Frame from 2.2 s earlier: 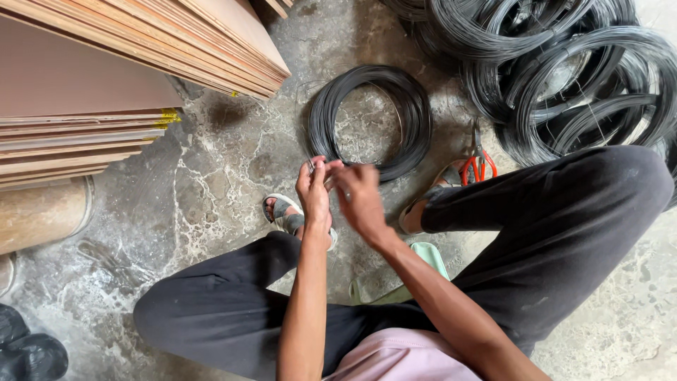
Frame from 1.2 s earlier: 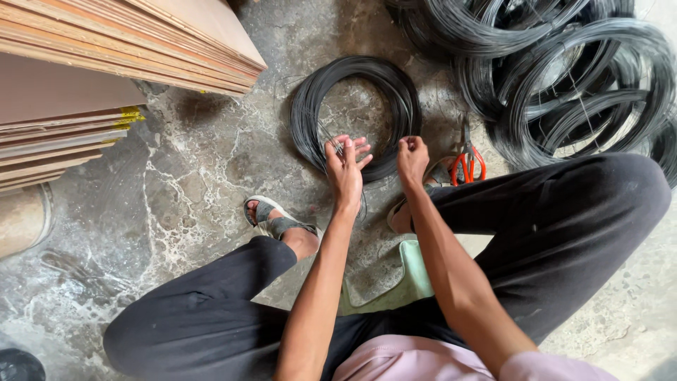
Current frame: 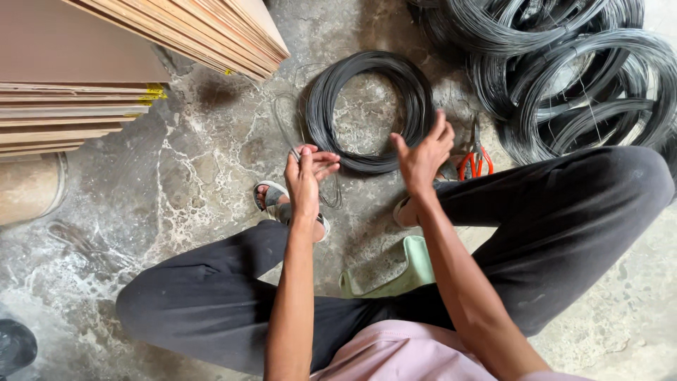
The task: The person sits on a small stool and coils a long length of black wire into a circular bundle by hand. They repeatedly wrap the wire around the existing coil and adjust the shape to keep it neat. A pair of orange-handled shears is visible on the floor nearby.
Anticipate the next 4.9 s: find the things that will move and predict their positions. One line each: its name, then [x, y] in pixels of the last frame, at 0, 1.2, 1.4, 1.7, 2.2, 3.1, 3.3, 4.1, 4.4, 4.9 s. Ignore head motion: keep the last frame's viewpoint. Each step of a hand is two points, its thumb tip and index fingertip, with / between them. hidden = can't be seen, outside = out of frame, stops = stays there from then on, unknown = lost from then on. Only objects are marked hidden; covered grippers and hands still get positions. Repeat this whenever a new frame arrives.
bundle of thin black wire loops: [305, 151] [310, 162] [308, 158] [306, 151] [304, 153] [318, 157] [309, 157] [322, 149] [320, 136] [328, 145]
left hand: [305, 148]/[315, 148] [315, 156]/[323, 153] [314, 153]/[321, 149] [311, 150]/[318, 146] [313, 147]/[319, 145] [322, 154]/[327, 151] [314, 153]/[320, 151] [328, 148]/[332, 143] [325, 147]/[324, 136] [342, 141]/[336, 137]
right hand: [392, 136]/[442, 112] [381, 157]/[417, 127] [389, 161]/[428, 148] [400, 162]/[431, 159] [414, 164]/[416, 168] [323, 184]/[318, 180] [366, 145]/[396, 123] [339, 168]/[337, 154] [391, 141]/[404, 132] [331, 183]/[326, 169]

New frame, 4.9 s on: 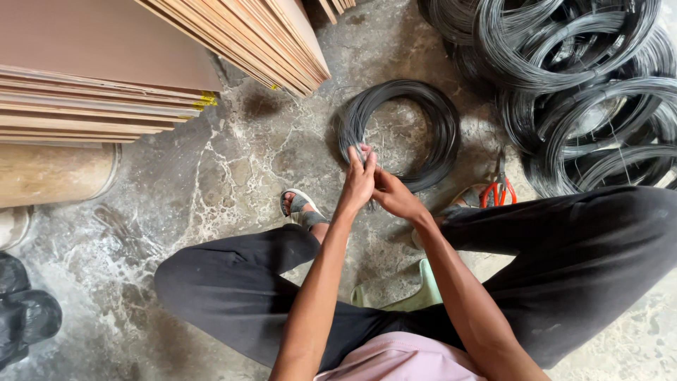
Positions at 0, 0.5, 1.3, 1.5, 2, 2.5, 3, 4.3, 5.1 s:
bundle of thin black wire loops: [360, 156] [365, 162] [361, 166] [354, 177] [339, 180] [332, 178] [354, 190] [354, 182] [366, 178]
left hand: [373, 153]/[367, 149] [358, 164]/[384, 146] [372, 163]/[386, 145] [358, 162]/[381, 150] [349, 168]/[353, 161] [336, 165]/[346, 158] [354, 175]/[362, 166] [363, 170]/[384, 157] [366, 162]/[386, 149]
right hand: [358, 190]/[355, 177] [367, 189]/[367, 182] [373, 174]/[369, 169] [359, 186]/[353, 183] [435, 161]/[464, 161] [418, 152]/[417, 147] [360, 197]/[358, 186] [369, 200]/[365, 191] [397, 171]/[388, 163]

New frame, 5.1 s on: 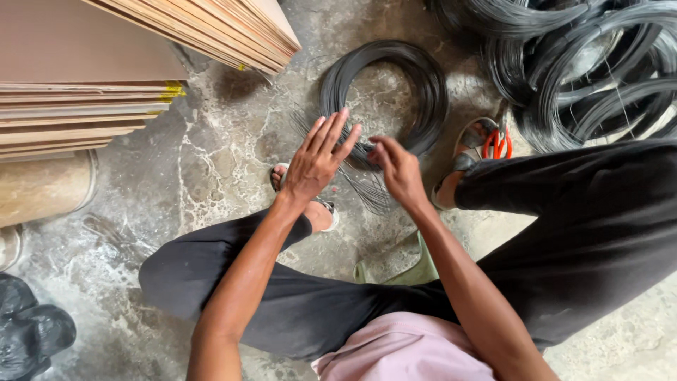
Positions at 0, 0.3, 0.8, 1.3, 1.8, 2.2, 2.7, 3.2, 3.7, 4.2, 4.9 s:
bundle of thin black wire loops: [344, 161] [329, 158] [331, 159] [321, 153] [330, 161] [328, 150] [340, 165] [326, 150] [339, 164] [325, 155] [325, 155]
left hand: [340, 144]/[359, 127] [339, 146]/[348, 136] [326, 141]/[338, 125] [326, 141]/[332, 129] [326, 140]/[336, 128] [337, 139]/[351, 122] [332, 140]/[348, 122] [327, 134]/[332, 125] [335, 139]/[338, 131] [321, 135]/[328, 124] [331, 137]/[338, 120]
right hand: [376, 149]/[367, 141] [349, 180]/[344, 165] [401, 124]/[395, 119] [347, 165]/[351, 163] [386, 122]/[377, 119] [350, 170]/[345, 168] [409, 117]/[407, 111] [366, 133]/[383, 112] [384, 123]/[376, 120] [395, 124]/[450, 90] [340, 164]/[333, 152]

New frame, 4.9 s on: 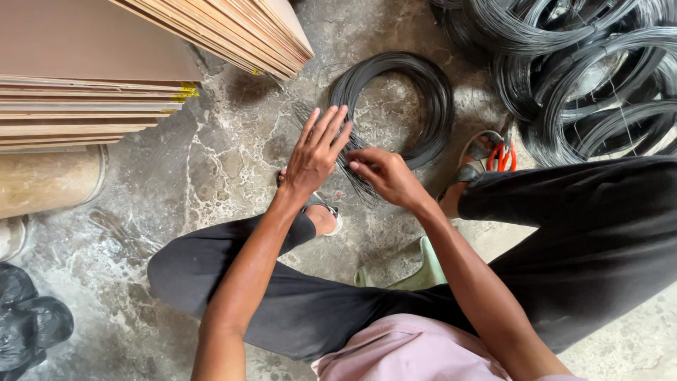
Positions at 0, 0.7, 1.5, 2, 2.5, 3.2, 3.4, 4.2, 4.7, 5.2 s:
left hand: [343, 139]/[351, 122] [346, 138]/[354, 116] [347, 140]/[347, 127] [347, 137]/[342, 127] [343, 138]/[339, 124] [347, 143]/[343, 135] [346, 141]/[342, 134] [332, 139]/[346, 129] [331, 140]/[346, 130] [328, 139]/[358, 118]
right hand: [351, 165]/[345, 154] [384, 139]/[376, 130] [405, 123]/[399, 114] [397, 132]/[404, 125] [425, 116]/[424, 110] [406, 131]/[454, 112] [413, 126]/[426, 119] [350, 177]/[344, 173] [431, 126]/[448, 123] [359, 177]/[351, 171]

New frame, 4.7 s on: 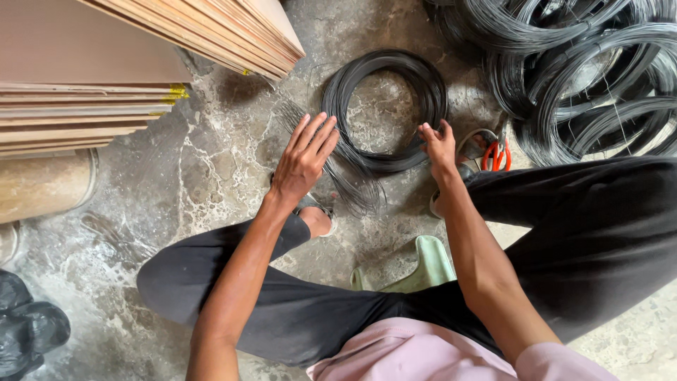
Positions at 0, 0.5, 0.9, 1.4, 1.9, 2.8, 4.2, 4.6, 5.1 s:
left hand: [322, 142]/[336, 132] [319, 141]/[348, 120] [331, 142]/[329, 134] [331, 140]/[340, 116] [337, 143]/[333, 133] [341, 147]/[337, 138] [335, 146]/[333, 136] [333, 153]/[331, 146] [321, 143]/[327, 134]
right hand: [425, 124]/[442, 120] [350, 180]/[343, 173] [440, 95]/[500, 79] [377, 125]/[368, 119] [408, 120]/[474, 87] [394, 118]/[408, 98] [378, 143]/[385, 134] [405, 125]/[416, 116] [353, 154]/[344, 146]

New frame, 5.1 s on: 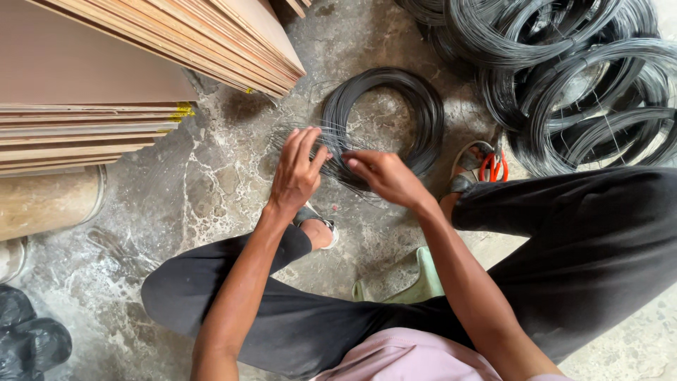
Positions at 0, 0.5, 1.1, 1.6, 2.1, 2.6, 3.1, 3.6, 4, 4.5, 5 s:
bundle of thin black wire loops: [330, 159] [333, 178] [328, 169] [318, 181] [298, 191] [313, 190] [320, 184] [326, 184] [323, 191] [326, 189] [325, 196]
left hand: [318, 154]/[325, 146] [333, 159]/[332, 150] [312, 153]/[336, 132] [314, 158]/[305, 139] [294, 170]/[283, 153] [309, 166]/[297, 147] [319, 158]/[328, 135] [317, 160]/[324, 147] [317, 175]/[308, 158] [313, 170]/[327, 156] [317, 173]/[322, 154]
right hand: [349, 163]/[341, 157] [415, 129]/[467, 107] [336, 180]/[329, 174] [305, 207]/[309, 199] [415, 125]/[442, 119] [418, 121]/[408, 123] [333, 191]/[330, 186] [349, 164]/[351, 174] [429, 135]/[440, 133] [414, 113]/[412, 109] [436, 127]/[436, 112]

